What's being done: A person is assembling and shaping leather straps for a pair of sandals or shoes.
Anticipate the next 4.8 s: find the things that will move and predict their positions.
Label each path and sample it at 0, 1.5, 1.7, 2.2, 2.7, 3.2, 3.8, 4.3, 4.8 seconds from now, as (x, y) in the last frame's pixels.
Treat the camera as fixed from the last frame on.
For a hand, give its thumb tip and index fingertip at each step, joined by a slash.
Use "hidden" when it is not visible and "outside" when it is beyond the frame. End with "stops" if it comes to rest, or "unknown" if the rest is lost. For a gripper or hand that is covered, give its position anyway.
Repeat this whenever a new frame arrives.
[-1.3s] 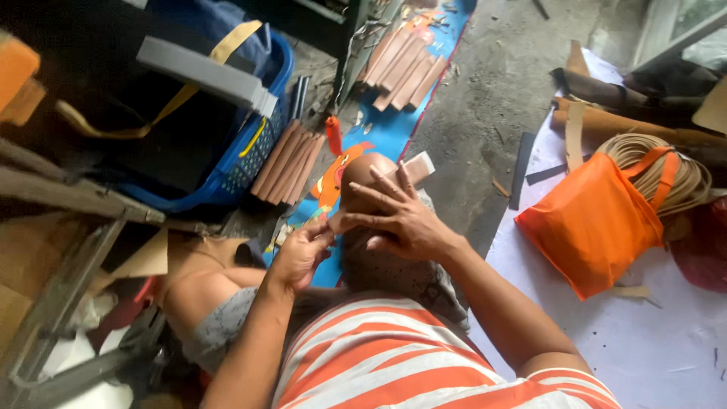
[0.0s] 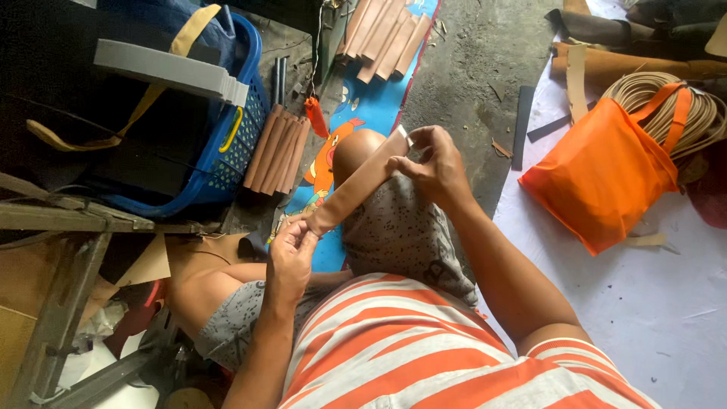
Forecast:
flat tan leather strap: (358, 184) (346, 191) (346, 191) (351, 189) (332, 206) (360, 202) (362, 196) (357, 188) (370, 170)
left hand: (319, 229)/(325, 240) (293, 236)/(306, 244) (291, 236)/(304, 245) (292, 231)/(294, 223) (300, 217)/(296, 208) (302, 217)/(284, 198) (300, 209)/(301, 213) (299, 202)/(301, 200) (338, 193)/(317, 175)
right hand: (390, 157)/(414, 134) (396, 139)/(397, 145) (396, 139)/(397, 144) (337, 231)/(322, 193) (334, 225)/(330, 200) (314, 222)/(305, 208) (331, 250)/(323, 193) (400, 175)/(395, 157) (341, 212)/(337, 162)

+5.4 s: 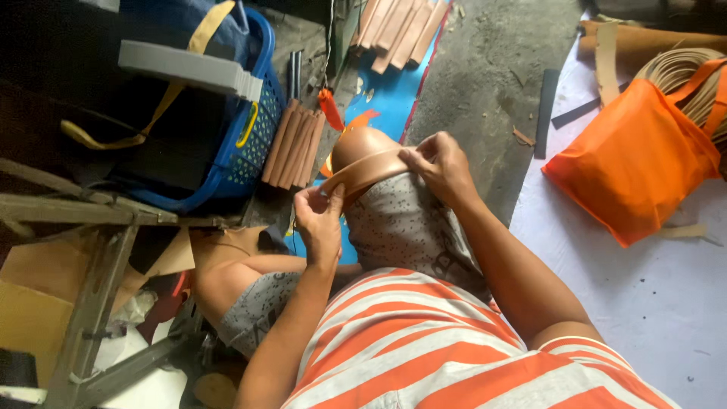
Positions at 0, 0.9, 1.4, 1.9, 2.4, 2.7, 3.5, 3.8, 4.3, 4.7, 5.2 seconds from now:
flat tan leather strap: (367, 170) (370, 170) (372, 170) (350, 177) (361, 170) (356, 165) (348, 177) (345, 181) (350, 177) (374, 165) (366, 174)
left hand: (343, 186)/(320, 187) (337, 187)/(328, 193) (324, 185)/(322, 190) (272, 203)/(275, 214) (300, 191)/(297, 196) (300, 185)/(300, 193) (291, 199)/(290, 205) (278, 200)/(276, 207) (301, 195)/(298, 200) (317, 185)/(319, 192) (304, 192)/(307, 201)
right hand: (404, 150)/(426, 145) (401, 158)/(416, 155) (414, 155)/(419, 153) (422, 131)/(424, 132) (417, 141)/(420, 139) (410, 145)/(410, 139) (397, 169)/(401, 161) (404, 158)/(414, 160) (396, 138)/(401, 146) (421, 134)/(417, 139) (423, 133)/(426, 143)

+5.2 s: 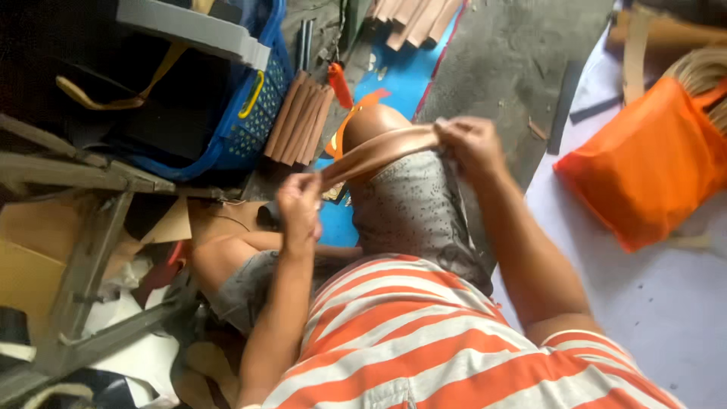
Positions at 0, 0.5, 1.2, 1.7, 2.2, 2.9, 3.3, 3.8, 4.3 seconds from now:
flat tan leather strap: (381, 151) (383, 132) (392, 130) (387, 142) (373, 149) (379, 146) (377, 156) (363, 159) (367, 148)
left hand: (314, 165)/(317, 175) (329, 157)/(315, 162) (332, 144)/(323, 148) (319, 154)/(317, 168) (307, 155)/(291, 147) (330, 160)/(306, 154) (352, 166)/(333, 164) (358, 168)/(346, 165) (332, 135)/(328, 141)
right hand: (445, 111)/(448, 122) (437, 122)/(440, 121) (448, 123)/(455, 120) (451, 119)/(452, 125) (439, 130)/(462, 107) (432, 149)/(426, 138) (378, 162)/(369, 136) (363, 153)/(355, 146) (388, 141)/(395, 138)

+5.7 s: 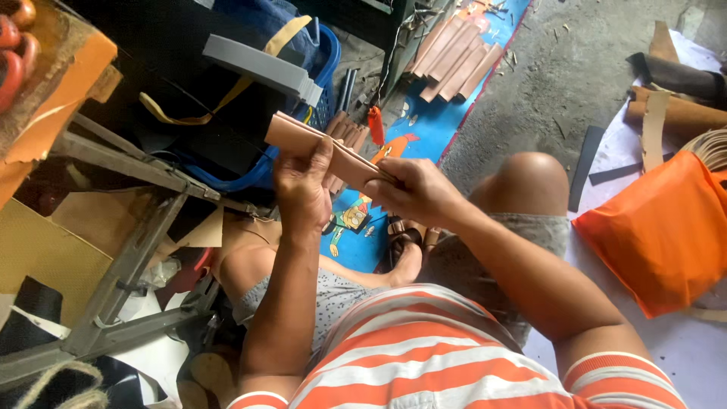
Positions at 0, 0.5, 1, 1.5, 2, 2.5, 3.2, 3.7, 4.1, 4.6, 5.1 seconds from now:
flat tan leather strap: (344, 162) (351, 158) (299, 152) (407, 21) (432, 61) stops
tan leather tube: hidden hidden hidden hidden hidden (342, 151) (385, 105) (407, 136) (399, 136) (399, 124) (413, 116)
left hand: (333, 137)/(317, 131) (334, 110)/(332, 106) (270, 94)/(288, 79) (299, 145)/(325, 139) (336, 215)/(335, 223) (334, 176)/(326, 167) (386, 157)/(386, 143) (384, 140)/(380, 131) (380, 121)/(366, 109) (366, 127)/(378, 106) (369, 119)/(375, 101)
right hand: (369, 189)/(383, 193) (367, 144)/(373, 163) (372, 131)/(348, 169) (427, 44)/(424, 39) (398, 93)/(418, 100) (431, 119)/(435, 106) (379, 121)/(374, 115) (383, 147)/(392, 134) (374, 129)/(379, 129) (379, 123)/(384, 119) (388, 111)/(397, 114)

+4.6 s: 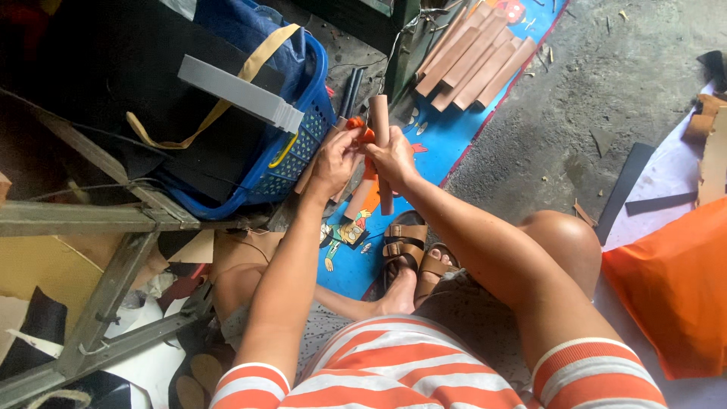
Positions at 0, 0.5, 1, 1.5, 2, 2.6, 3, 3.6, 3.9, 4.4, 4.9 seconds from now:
tan leather tube: (383, 153) (397, 146) (357, 199) (378, 115) (373, 61) (374, 75) (398, 75) stops
orange fabric piece on a wire: (361, 134) (356, 138) (354, 109) (384, 80) (358, 109) (352, 151) (363, 160) (383, 143) (372, 140) (374, 187) (382, 173)
gray insert strip: hidden hidden hidden hidden hidden hidden hidden (229, 88) (223, 86) (367, 113) (399, 168)
left hand: (353, 149)/(366, 126) (359, 137)/(364, 119) (370, 120)/(360, 109) (378, 138)/(365, 121) (392, 56)/(384, 64) (384, 77)/(377, 84) (372, 139)/(373, 145) (358, 114)/(353, 108) (342, 109)/(337, 102) (395, 140)/(370, 118) (387, 143)/(388, 130)
right hand: (367, 144)/(375, 139) (375, 134)/(390, 134) (336, 184)/(348, 178) (370, 91)/(371, 112) (394, 67)/(384, 94) (321, 213)/(324, 215) (332, 227)/(338, 223) (278, 116)/(280, 87) (267, 117)/(269, 96) (396, 70)/(390, 58) (405, 132)/(401, 169)

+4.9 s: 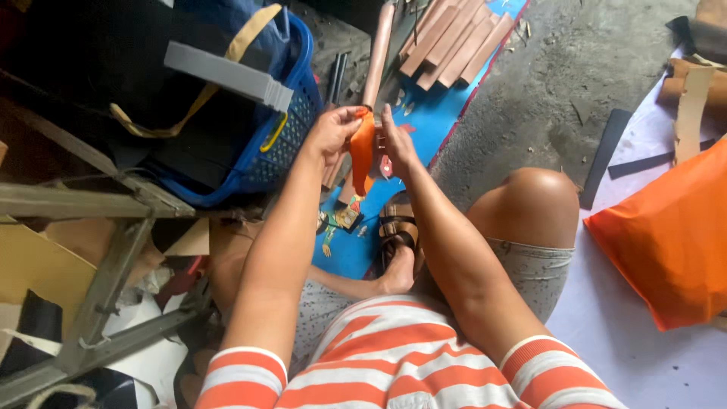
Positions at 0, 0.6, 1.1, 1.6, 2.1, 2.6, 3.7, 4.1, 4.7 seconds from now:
orange fabric piece on a wire: (362, 150) (354, 147) (361, 142) (362, 137) (354, 141) stops
gray insert strip: (378, 142) (349, 180) hidden hidden hidden hidden (362, 167) hidden hidden
left hand: (365, 119)/(366, 107) (364, 117)/(365, 116) (354, 106)/(363, 113) (371, 114)/(363, 116) (351, 106)/(356, 114) (372, 113)/(362, 111) (355, 116)/(343, 113) (366, 119)/(359, 120) (366, 111)/(360, 107)
right hand: (381, 105)/(380, 143) (354, 126)/(360, 127) (371, 115)/(383, 135) (357, 127)/(361, 132) (346, 153)/(350, 152) (338, 161)/(345, 163) (355, 126)/(361, 128) (358, 127)/(359, 125) (345, 143)/(355, 145)

